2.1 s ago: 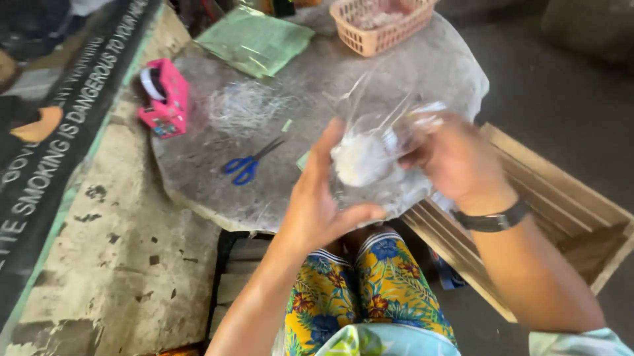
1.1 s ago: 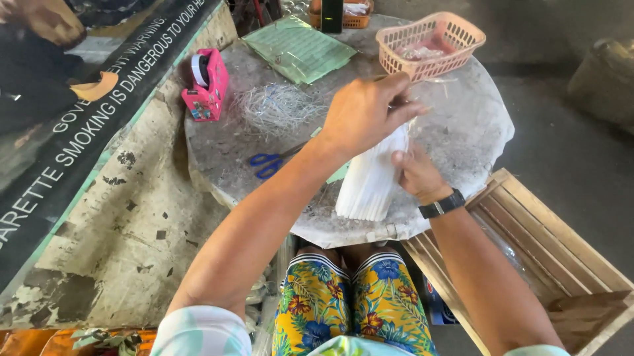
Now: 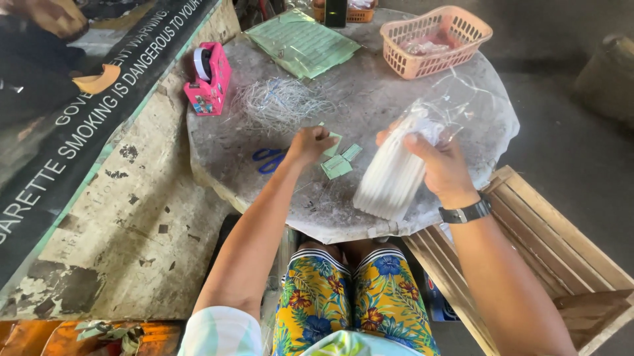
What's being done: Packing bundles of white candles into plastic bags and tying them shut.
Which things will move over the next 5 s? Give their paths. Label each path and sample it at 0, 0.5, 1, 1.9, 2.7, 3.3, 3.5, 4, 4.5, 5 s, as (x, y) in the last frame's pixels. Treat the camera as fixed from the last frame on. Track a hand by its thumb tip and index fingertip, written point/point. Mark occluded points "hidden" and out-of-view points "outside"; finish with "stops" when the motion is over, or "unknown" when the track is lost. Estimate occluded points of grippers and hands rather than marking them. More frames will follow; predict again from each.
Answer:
white candle bundle in clear plastic bag: (399, 168) (389, 162) (383, 158) (389, 164) (383, 166) (381, 165) (380, 165) (379, 164) (381, 166) (384, 168)
small green paper label: (332, 143) (326, 130) (379, 73) (384, 126) (381, 133) (381, 138) (388, 134) (379, 136) (382, 140) (397, 146)
thin white tying string: (466, 89) (446, 93) (408, 109) hidden hidden hidden hidden hidden hidden hidden
left hand: (332, 141)/(328, 141) (313, 131)/(323, 124) (372, 71)/(372, 77) (387, 102)/(384, 113) (387, 123)/(392, 114) (387, 122)/(397, 112) (388, 106)/(393, 109) (393, 108)/(396, 112) (403, 105)/(401, 111) (416, 116)/(413, 120)
right hand: (403, 137)/(389, 130) (381, 131)/(375, 124) (395, 122)/(388, 95) (407, 129)/(389, 102) (416, 116)/(395, 112) (413, 112)/(391, 102) (410, 114)/(391, 97) (413, 115)/(402, 127) (380, 152)/(391, 115) (391, 166)/(389, 147)

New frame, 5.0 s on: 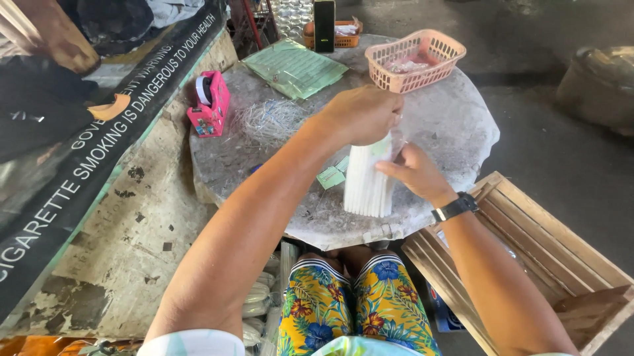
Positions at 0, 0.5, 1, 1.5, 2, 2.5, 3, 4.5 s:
white candle bundle in clear plastic bag: (369, 170) (380, 171) (378, 173) (372, 167) (376, 166) (378, 159) (373, 160) (377, 136)
small green paper label: (378, 149) (380, 179) (376, 184) (373, 187) (377, 186) (379, 179) (375, 177) (375, 152)
thin white tying string: hidden hidden hidden (379, 108) (373, 101) (378, 91) (389, 105) (393, 87)
left hand: (390, 120)/(390, 125) (405, 127)/(406, 128) (404, 145)/(396, 94) (391, 62)/(386, 72) (373, 31)/(360, 16) (368, 95)/(369, 90) (358, 113)/(355, 110) (378, 114)/(379, 111)
right hand: (375, 169)/(373, 152) (398, 153)/(385, 141) (396, 148)/(407, 165) (391, 119)/(385, 131) (384, 106)/(371, 115) (398, 94)/(385, 113) (392, 96)/(377, 107) (408, 84)/(384, 94)

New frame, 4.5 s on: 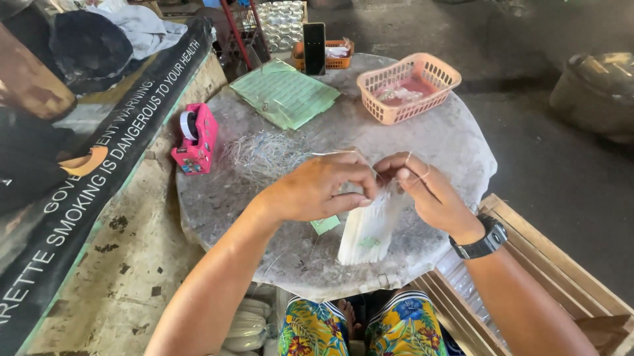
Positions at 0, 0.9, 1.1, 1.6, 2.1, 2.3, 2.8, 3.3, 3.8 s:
white candle bundle in clear plastic bag: (369, 223) (363, 221) (361, 221) (361, 223) (356, 222) (363, 220) (368, 222) (371, 224) (365, 235)
small green paper label: (369, 242) (361, 246) (360, 246) (359, 246) (354, 239) (360, 238) (362, 241) (367, 243) (367, 248)
thin white tying string: (386, 170) (393, 169) (398, 169) (361, 187) (359, 181) (358, 183) (358, 182) (377, 175) (404, 188)
left hand: (370, 203)/(371, 198) (335, 201)/(336, 197) (341, 193)/(342, 192) (344, 191)/(344, 185) (341, 193)/(350, 183) (369, 199)/(358, 174) (380, 198)/(366, 176) (395, 195)/(377, 190) (394, 182)/(381, 170)
right hand: (403, 167)/(377, 171) (392, 171)/(374, 181) (393, 173)/(383, 195) (373, 193)/(370, 191) (359, 176)/(355, 173) (347, 174)/(347, 168) (352, 166)/(343, 175) (434, 146)/(408, 107) (363, 211)/(359, 207)

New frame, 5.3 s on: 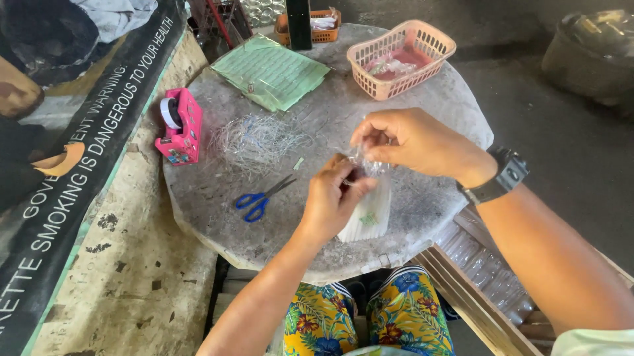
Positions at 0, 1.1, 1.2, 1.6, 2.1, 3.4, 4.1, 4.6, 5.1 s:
white candle bundle in clear plastic bag: (369, 206) (363, 211) (365, 213) (364, 208) (361, 210) (354, 235) (362, 224) (362, 215) (352, 198)
small green paper label: (369, 221) (366, 223) (366, 224) (365, 225) (361, 224) hidden (359, 236) (362, 230) (345, 214)
thin white tying string: (359, 162) (373, 169) (384, 172) (381, 150) (367, 132) (368, 214) (381, 182) (387, 157) (384, 166)
left hand: (369, 176)/(363, 169) (374, 182)/(376, 161) (378, 176)/(377, 161) (377, 165)/(373, 164) (376, 159)/(370, 158) (307, 115)/(306, 124) (366, 184)/(361, 186) (348, 195)/(356, 197) (341, 188)/(340, 177)
right hand: (369, 158)/(359, 146) (363, 188)/(354, 190) (354, 189)/(352, 189) (362, 191)/(376, 177) (367, 172)/(362, 171) (370, 225)/(357, 222) (376, 203)/(369, 205) (379, 166)/(369, 180) (379, 165)/(371, 172)

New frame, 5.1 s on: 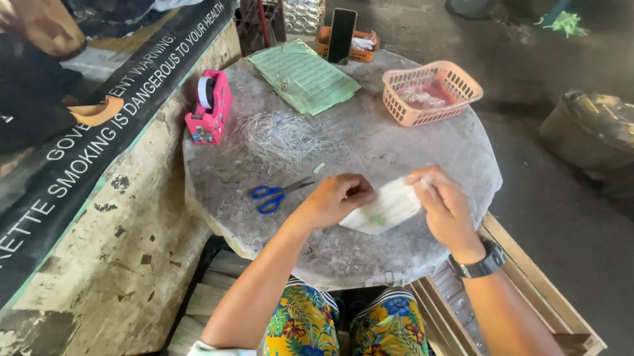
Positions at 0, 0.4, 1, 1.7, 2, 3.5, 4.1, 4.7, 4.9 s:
white candle bundle in clear plastic bag: (386, 206) (385, 217) (390, 212) (357, 180) (320, 190) (380, 222) (385, 234) (380, 237) (381, 239)
small green paper label: (377, 220) (376, 230) (385, 226) (346, 229) (310, 232) (382, 235) (382, 241) (376, 242) (375, 243)
thin white tying string: (422, 182) (418, 181) (433, 173) (362, 120) (445, 66) (401, 168) (396, 168) (390, 168) (390, 168)
left hand: (374, 195)/(373, 186) (401, 171)/(399, 168) (386, 184)/(385, 185) (388, 196)/(409, 202) (461, 190)/(478, 197) (356, 181)/(369, 192) (395, 202)/(395, 205) (417, 207)/(406, 205) (421, 207)/(420, 203)
right hand: (421, 179)/(409, 185) (422, 196)/(408, 201) (426, 178)/(412, 188) (354, 138)/(365, 147) (411, 105)/(389, 126) (397, 184)/(372, 167) (389, 187)/(366, 188) (388, 184)/(359, 176) (386, 184)/(360, 175)

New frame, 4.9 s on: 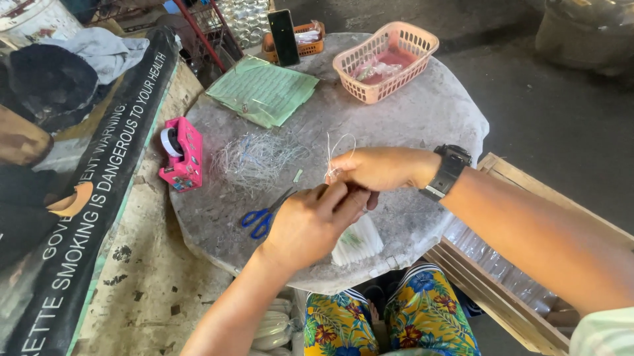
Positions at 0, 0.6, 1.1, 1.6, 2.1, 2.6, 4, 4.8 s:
white candle bundle in clear plastic bag: (355, 234) (354, 231) (355, 230) (356, 230) (355, 225) (345, 212) (341, 223) (341, 228)
thin white tying string: (332, 166) (335, 162) (333, 162) (333, 162) (331, 161) (331, 178) (331, 179) (350, 180)
left hand: (360, 202)/(359, 197) (351, 202)/(344, 201) (352, 198)/(351, 197) (354, 198)/(352, 197) (347, 199)/(346, 202) (348, 224)/(347, 227) (270, 185)/(273, 184) (341, 176)/(339, 178)
right hand: (341, 180)/(317, 178) (338, 174)/(316, 180) (337, 176)/(312, 178) (339, 175)/(315, 179) (337, 175)/(327, 184) (338, 178)/(333, 190) (337, 182)/(332, 186) (354, 181)/(348, 176)

